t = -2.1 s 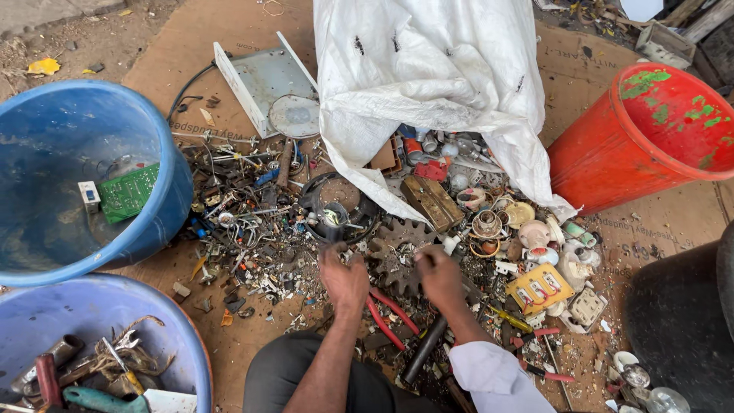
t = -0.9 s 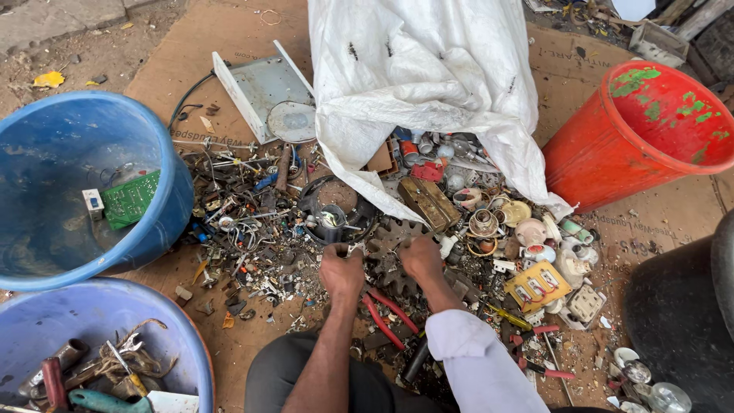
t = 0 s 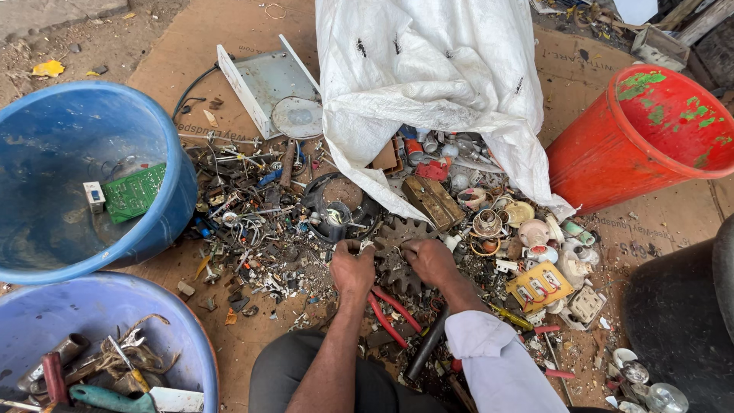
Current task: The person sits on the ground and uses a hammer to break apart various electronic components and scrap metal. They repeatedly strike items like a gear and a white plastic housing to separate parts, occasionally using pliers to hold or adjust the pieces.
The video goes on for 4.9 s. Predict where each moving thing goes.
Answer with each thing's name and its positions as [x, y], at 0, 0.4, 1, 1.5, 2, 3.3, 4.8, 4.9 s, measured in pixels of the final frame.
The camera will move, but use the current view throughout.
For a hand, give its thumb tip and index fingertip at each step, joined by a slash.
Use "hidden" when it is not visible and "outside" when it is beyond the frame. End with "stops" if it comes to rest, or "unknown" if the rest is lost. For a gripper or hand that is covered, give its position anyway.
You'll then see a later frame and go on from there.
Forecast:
small metal and plastic scrap piece: [365, 244] [367, 245] [368, 245] [368, 246] [369, 245] hidden [446, 335] [446, 333]
left hand: [369, 252]/[359, 248] [371, 251]/[360, 248] [373, 251]/[363, 248] [373, 250]/[363, 249] [372, 253]/[363, 249] [429, 256]/[422, 245] [451, 344]/[451, 322] [445, 338]/[448, 320]
right hand: [404, 254]/[404, 248] [402, 256]/[404, 249] [404, 255]/[404, 247] [409, 252]/[411, 245] [404, 254]/[405, 246] [445, 371]/[440, 366] [456, 333]/[449, 322] [451, 333]/[446, 322]

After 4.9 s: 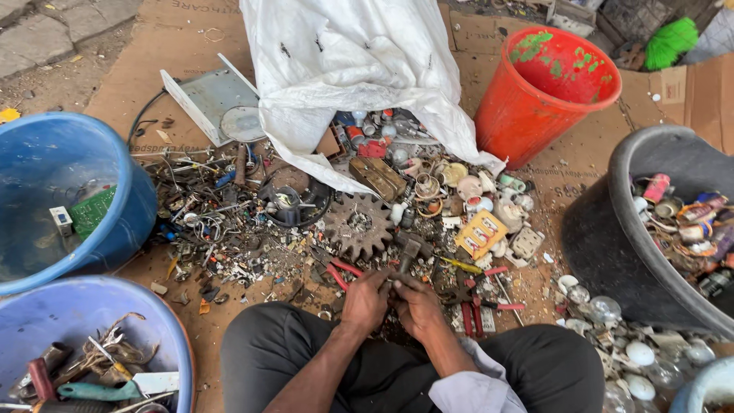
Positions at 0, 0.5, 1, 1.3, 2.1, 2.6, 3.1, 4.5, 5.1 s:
dark metal hammer: [404, 266] [401, 276] [415, 271] [410, 265] [375, 259] [379, 261] [381, 259] [385, 278] [381, 282]
small metal and plastic scrap piece: [390, 281] [355, 244] [353, 241] [352, 239] [347, 238] [348, 240] [348, 240] [354, 243] [396, 269]
left hand: [386, 282]/[387, 267] [348, 247]/[350, 249] [348, 247]/[351, 241] [350, 247]/[349, 246] [350, 247]/[348, 245] [343, 251]/[347, 249] [345, 250]/[347, 251] [349, 246]/[354, 245] [394, 272]/[395, 273]
right hand: [397, 283]/[392, 275] [390, 284]/[406, 288] [409, 265]/[408, 269] [400, 279]/[411, 263] [386, 277]/[389, 250] [384, 279]/[390, 249] [383, 273]/[391, 246] [388, 273]/[385, 277] [400, 273]/[411, 228]

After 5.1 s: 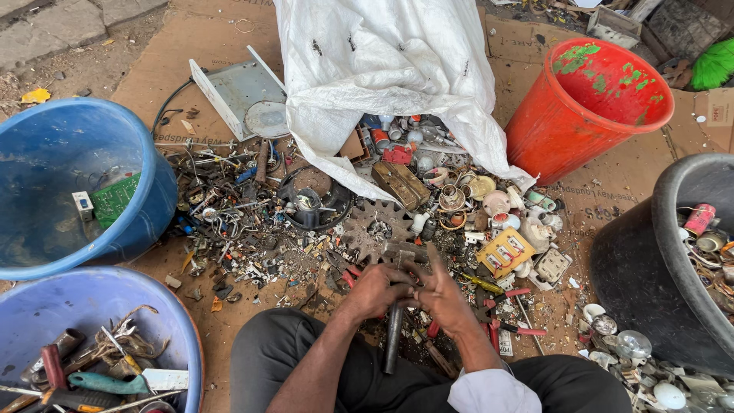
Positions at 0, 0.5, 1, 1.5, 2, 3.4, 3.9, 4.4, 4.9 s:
dark metal hammer: [397, 301] [404, 296] [405, 275] [394, 273] [394, 269] [411, 285] [405, 292] [413, 307] [414, 301]
small metal and plastic scrap piece: [413, 287] [362, 253] [363, 246] [361, 246] [360, 244] hidden [377, 301] [393, 292] [356, 262]
left hand: [410, 289]/[411, 290] [360, 252]/[361, 253] [360, 245]/[361, 243] [360, 251]/[362, 243] [360, 257]/[361, 252] [375, 230]/[373, 233] [369, 300]/[375, 302] [386, 294]/[387, 290] [355, 264]/[356, 258]
right hand: [417, 291]/[431, 243] [403, 287]/[396, 293] [393, 288]/[401, 278] [388, 287]/[405, 265] [388, 279]/[404, 254] [403, 283]/[403, 283] [394, 299]/[410, 279] [402, 300]/[396, 287] [405, 302]/[419, 295]

